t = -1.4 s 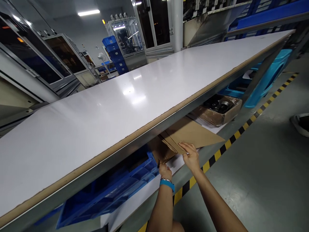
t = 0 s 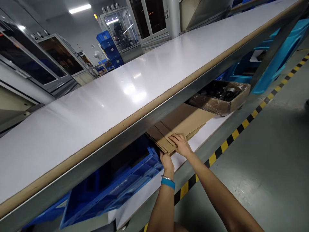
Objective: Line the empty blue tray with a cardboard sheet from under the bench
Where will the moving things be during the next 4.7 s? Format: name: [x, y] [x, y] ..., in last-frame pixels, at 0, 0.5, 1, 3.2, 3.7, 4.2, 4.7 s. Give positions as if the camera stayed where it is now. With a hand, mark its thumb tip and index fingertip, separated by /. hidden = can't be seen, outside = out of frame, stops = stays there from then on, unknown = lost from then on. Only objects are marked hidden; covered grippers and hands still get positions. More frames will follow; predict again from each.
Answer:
creased brown cardboard sheet: hidden [170, 132] [170, 132] [170, 132] [170, 132] [167, 134] [173, 145]
flat tan cardboard sheet: [188, 121] [194, 112] [194, 116] [202, 114] [203, 112] [204, 111] [204, 114]
stack of flattened cardboard: [173, 131] [190, 116] [177, 122] [179, 126] [177, 127] [184, 121] [174, 123]
left hand: [167, 149]/[165, 145] [161, 149]/[164, 149] [164, 140]/[164, 139] unknown
right hand: [176, 145]/[169, 139] [196, 124]/[195, 120] [190, 129]/[185, 125] [194, 134]/[191, 130] [186, 140]/[183, 128] [194, 130]/[195, 127] [188, 134]/[183, 128]

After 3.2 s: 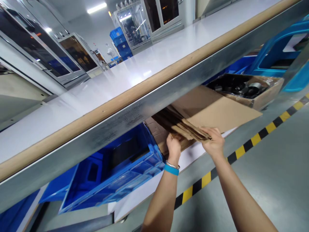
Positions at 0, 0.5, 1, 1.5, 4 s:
creased brown cardboard sheet: [159, 134] [159, 134] [171, 132] [177, 144] [171, 137]
flat tan cardboard sheet: [215, 111] [217, 109] [219, 107] [218, 110] [223, 111]
stack of flattened cardboard: [186, 124] [184, 124] [193, 118] [182, 119] [186, 116]
right hand: [203, 134]/[200, 129] [193, 140]/[190, 126] [204, 129]/[205, 125] [195, 133]/[191, 126] [201, 129]/[203, 126]

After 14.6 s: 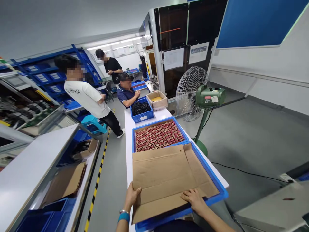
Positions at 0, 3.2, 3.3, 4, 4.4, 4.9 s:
left hand: [141, 187]/[138, 181] [137, 187]/[134, 176] [142, 183]/[140, 171] [145, 171]/[142, 165] [145, 169]/[142, 165] [145, 169]/[146, 162]

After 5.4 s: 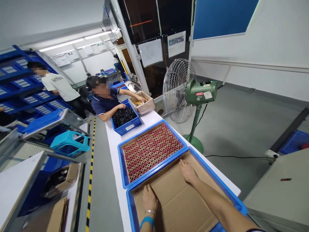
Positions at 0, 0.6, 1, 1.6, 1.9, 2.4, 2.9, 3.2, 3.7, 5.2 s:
creased brown cardboard sheet: [176, 200] [179, 199] [180, 195] [178, 193] [182, 198] [181, 202] [180, 204] [180, 203] [173, 209] [183, 206]
left hand: [151, 199]/[149, 184] [171, 184]/[167, 173] [169, 190]/[164, 176] [154, 205]/[139, 193] [159, 218]/[148, 200] outside outside outside/[164, 219] [202, 194]/[201, 181] [144, 202]/[137, 197]
right hand: [186, 175]/[179, 162] [187, 171]/[181, 160] [187, 170]/[186, 161] [192, 190]/[193, 175] [205, 195]/[202, 179] [219, 216]/[212, 192] [222, 215]/[220, 202] [212, 210]/[210, 193] [196, 176]/[198, 173] [199, 182]/[196, 175]

